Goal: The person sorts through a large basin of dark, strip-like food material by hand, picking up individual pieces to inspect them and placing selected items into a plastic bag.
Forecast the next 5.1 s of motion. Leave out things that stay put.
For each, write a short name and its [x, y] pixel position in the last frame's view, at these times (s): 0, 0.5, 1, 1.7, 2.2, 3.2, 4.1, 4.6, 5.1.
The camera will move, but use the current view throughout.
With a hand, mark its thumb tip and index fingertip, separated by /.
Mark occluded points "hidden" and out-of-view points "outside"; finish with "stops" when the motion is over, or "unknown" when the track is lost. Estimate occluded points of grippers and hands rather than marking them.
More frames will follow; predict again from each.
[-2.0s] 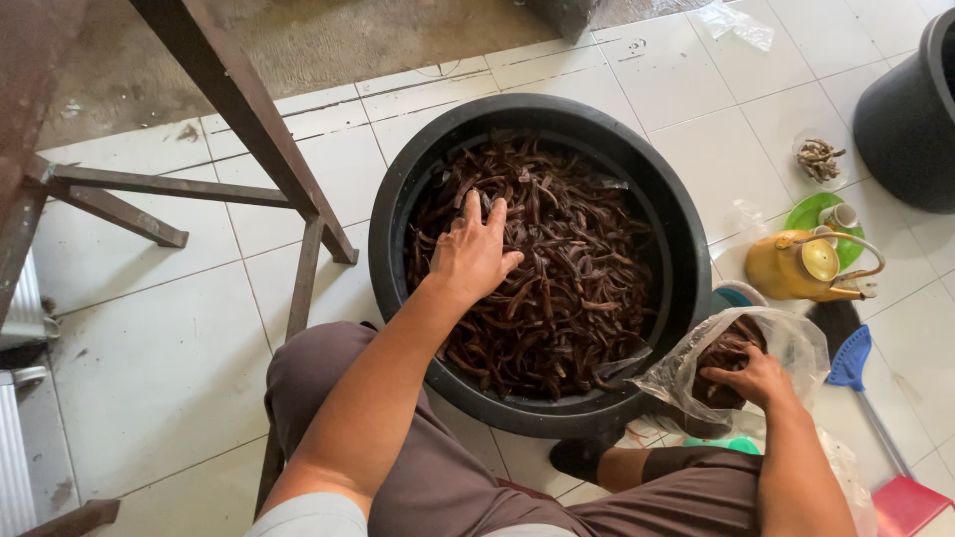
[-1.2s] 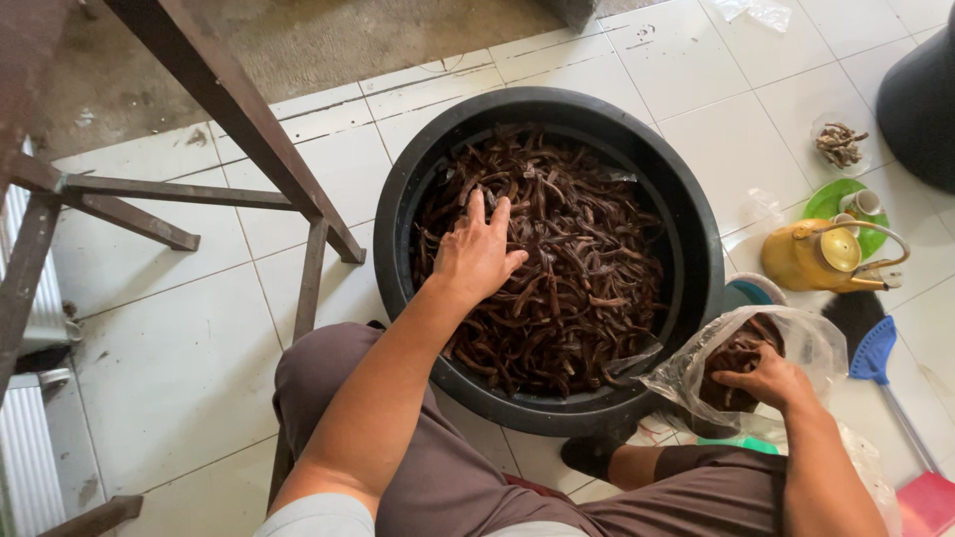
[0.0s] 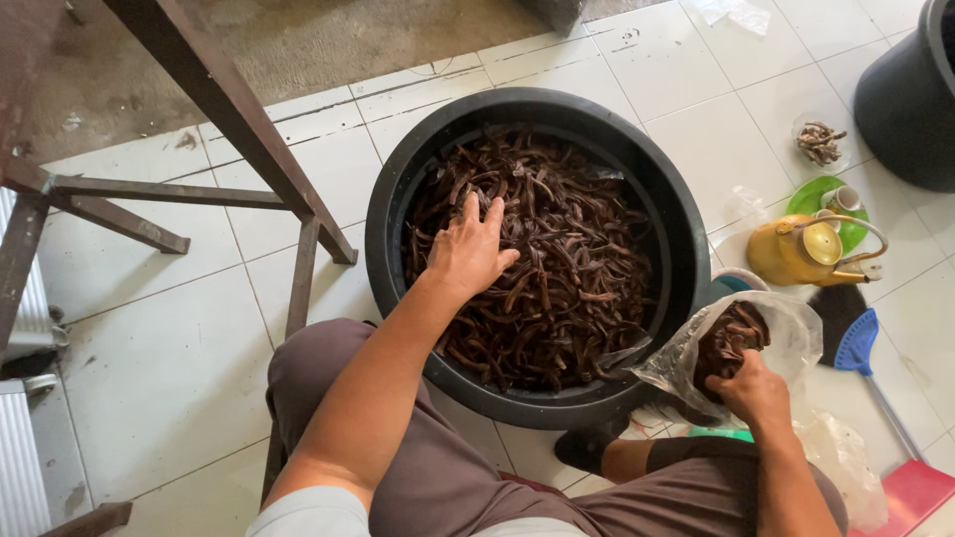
handful of dark brown strips: [734, 343] [759, 346] [760, 307] [533, 235] [533, 238] [540, 266] [535, 255] [528, 250] [520, 243]
left hand: [515, 255]/[496, 196] [514, 255]/[496, 198] [604, 253]/[586, 231] [512, 194]/[525, 199] [508, 203]/[538, 192] [528, 227]/[552, 204] [513, 231]/[568, 206] [511, 217]/[556, 197] [505, 214]/[540, 191]
right hand: [710, 380]/[740, 360] [747, 351]/[791, 352] [758, 303]/[775, 272] [610, 254]/[608, 247] [586, 251]/[598, 226] [650, 228]/[662, 217] [626, 240]/[625, 210] [629, 242]/[627, 225] [641, 245]/[636, 234]

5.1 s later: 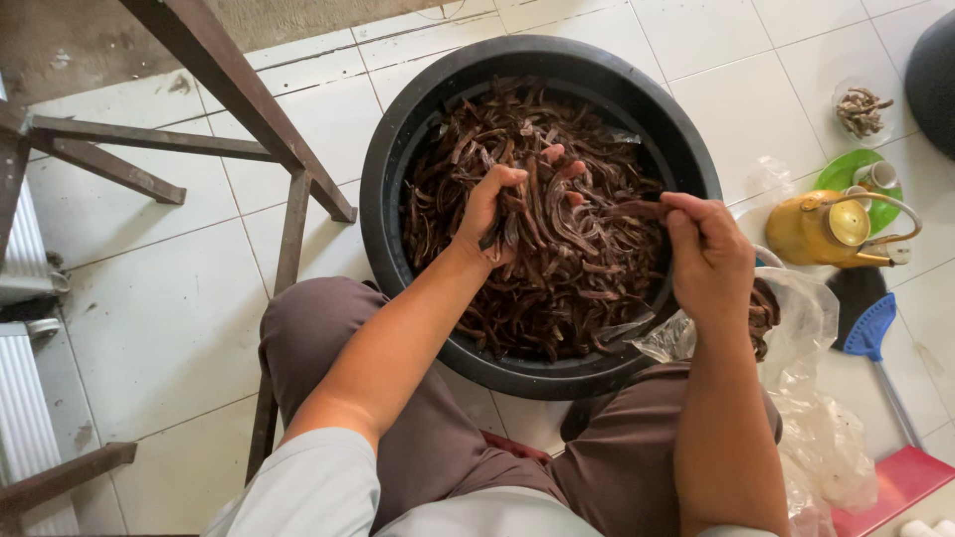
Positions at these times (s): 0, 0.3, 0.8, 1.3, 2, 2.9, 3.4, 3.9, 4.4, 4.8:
handful of dark brown strips: [534, 206] [550, 229] [548, 226] [574, 239] [545, 223] [555, 239] [565, 238] [568, 240] [555, 235] [546, 227]
left hand: [520, 173]/[561, 149] [551, 189]/[594, 173] [547, 184]/[571, 173] [557, 251]/[616, 225] [539, 192]/[588, 172] [562, 205]/[602, 182] [567, 206]/[604, 185] [567, 211]/[597, 187] [552, 202]/[574, 193] [537, 189]/[546, 189]
right hand: [667, 215]/[663, 202] [590, 223]/[586, 203] [598, 225]/[610, 213] [633, 212]/[642, 198] [689, 208]/[691, 192] [585, 218]/[604, 184] [655, 211]/[670, 192] [619, 220]/[630, 193] [640, 214]/[645, 190] [696, 188]/[694, 186]

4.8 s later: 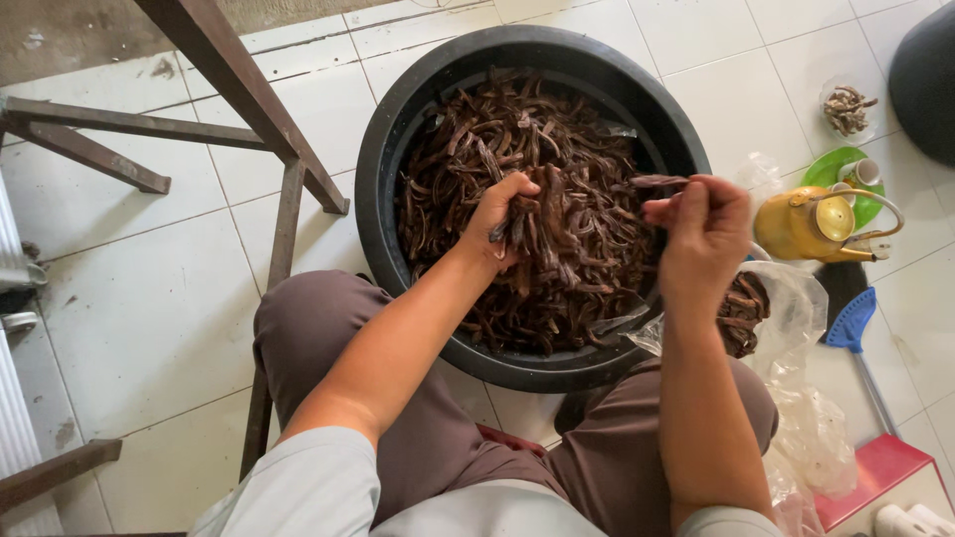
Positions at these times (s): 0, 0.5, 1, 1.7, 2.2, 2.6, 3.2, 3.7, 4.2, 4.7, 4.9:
left hand: [535, 185]/[543, 185] [543, 179]/[549, 172] [543, 181]/[554, 161] [567, 205]/[569, 178] [564, 197]/[564, 172] [559, 188]/[559, 162] [557, 187]/[555, 160] [546, 174]/[541, 148] [562, 187]/[559, 160] [570, 214]/[576, 170] [568, 212]/[574, 162]
right hand: [694, 187]/[692, 184] [588, 216]/[597, 204] [695, 183]/[704, 179] [703, 178]/[689, 180] [657, 203]/[658, 186] [642, 270]/[647, 261] [567, 357]/[565, 332] [552, 366]/[548, 360] [570, 251]/[580, 218] [599, 238]/[589, 216] [591, 241]/[580, 222]

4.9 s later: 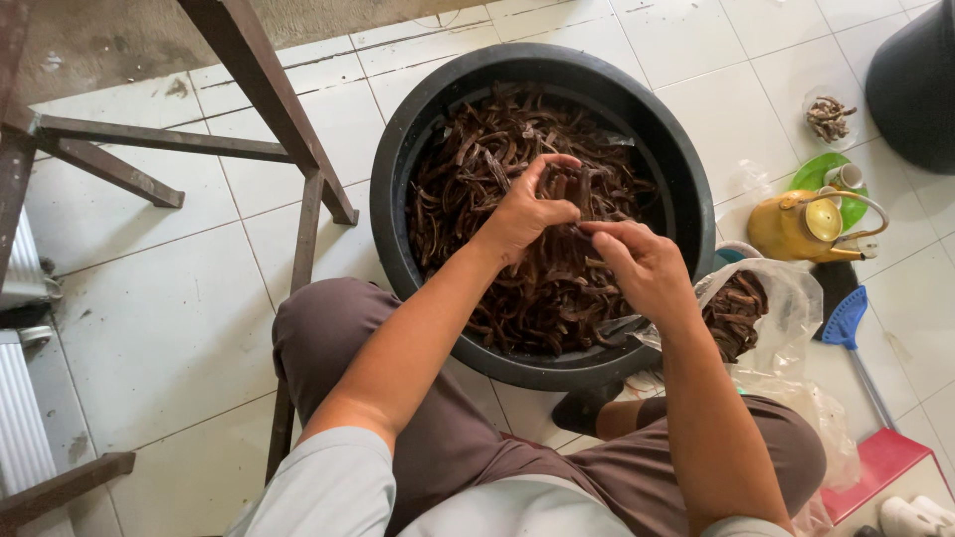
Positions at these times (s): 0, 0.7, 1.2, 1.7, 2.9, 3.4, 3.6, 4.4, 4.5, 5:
handful of dark brown strips: [561, 221] [558, 219] [561, 218] [549, 218] [548, 223] [551, 231] [545, 219] stops
single dark brown strip: [585, 228] [634, 197] hidden hidden hidden hidden hidden hidden hidden hidden
single dark brown strip: hidden hidden hidden hidden hidden hidden hidden [571, 203] [593, 190] hidden
left hand: [576, 212]/[579, 166] [574, 225]/[584, 172] [582, 226]/[582, 178] [571, 205]/[568, 166] [566, 198]/[568, 164] [569, 213]/[579, 183] [564, 183]/[563, 160] [547, 178]/[555, 153] [549, 185]/[562, 157] [548, 185]/[556, 152]
right hand: [599, 239]/[588, 222] [684, 197]/[684, 177] [587, 213]/[593, 188] [623, 191]/[617, 182] [672, 185]/[682, 166] [715, 140]/[715, 132] [610, 205]/[610, 190] [586, 212]/[584, 199] [625, 186]/[625, 179] [564, 219]/[566, 203]

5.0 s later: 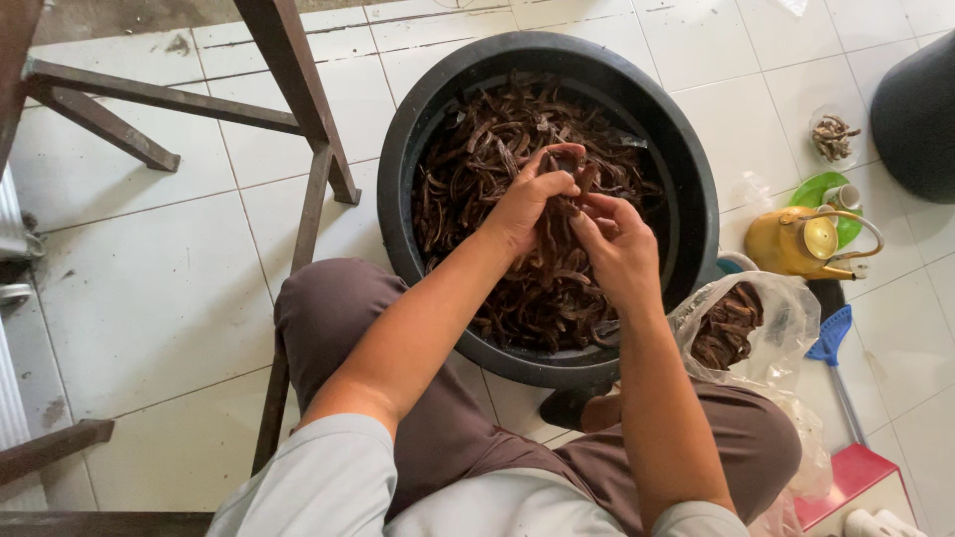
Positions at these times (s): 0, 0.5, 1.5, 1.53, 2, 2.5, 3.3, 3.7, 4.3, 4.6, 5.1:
handful of dark brown strips: [558, 215] [562, 208] [560, 206] [561, 205] [558, 191] [568, 200] [573, 215] [566, 205] [571, 213] [565, 196] [561, 206]
left hand: [569, 181]/[580, 149] [559, 180]/[582, 140] [559, 175]/[579, 134] [558, 174]/[579, 134] [553, 168]/[580, 128] [562, 174]/[584, 130] [582, 180]/[599, 153] [571, 157]/[580, 139] [588, 162]/[604, 155] [565, 142]/[586, 136] [559, 153]/[572, 148]
right hand: [582, 217]/[584, 202] [649, 188]/[645, 176] [592, 213]/[599, 189] [607, 208]/[612, 186] [570, 224]/[579, 203] [644, 206]/[647, 188] [594, 193]/[601, 184] [670, 185]/[659, 175] [665, 188]/[671, 176] [620, 222]/[627, 198] [579, 215]/[584, 215]

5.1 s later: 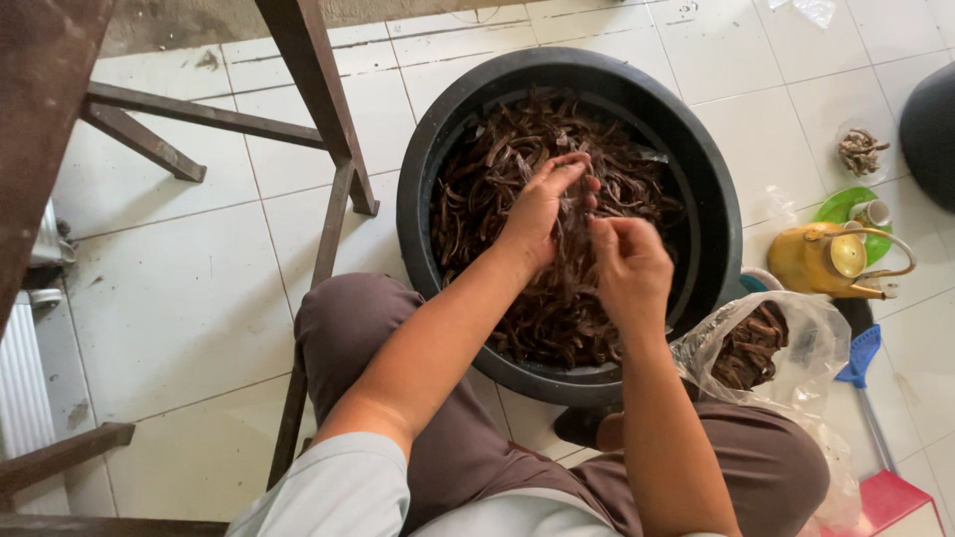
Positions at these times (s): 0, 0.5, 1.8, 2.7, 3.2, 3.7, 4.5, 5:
handful of dark brown strips: [573, 215] [570, 219] [572, 211] [581, 216] [568, 191] [558, 187] [585, 216] [592, 219]
left hand: [571, 163]/[584, 158] [565, 162]/[579, 164] [572, 190]/[579, 165] [588, 174]/[605, 165] [558, 150]/[572, 142] [547, 140]/[560, 135] [594, 179]/[611, 172] [604, 183]/[633, 173]
right hand: [591, 225]/[595, 225] [578, 144]/[604, 177] [598, 231]/[607, 211] [648, 214]/[655, 193] [575, 242]/[592, 211] [662, 220]/[659, 202] [592, 216]/[611, 190] [613, 208]/[618, 196]

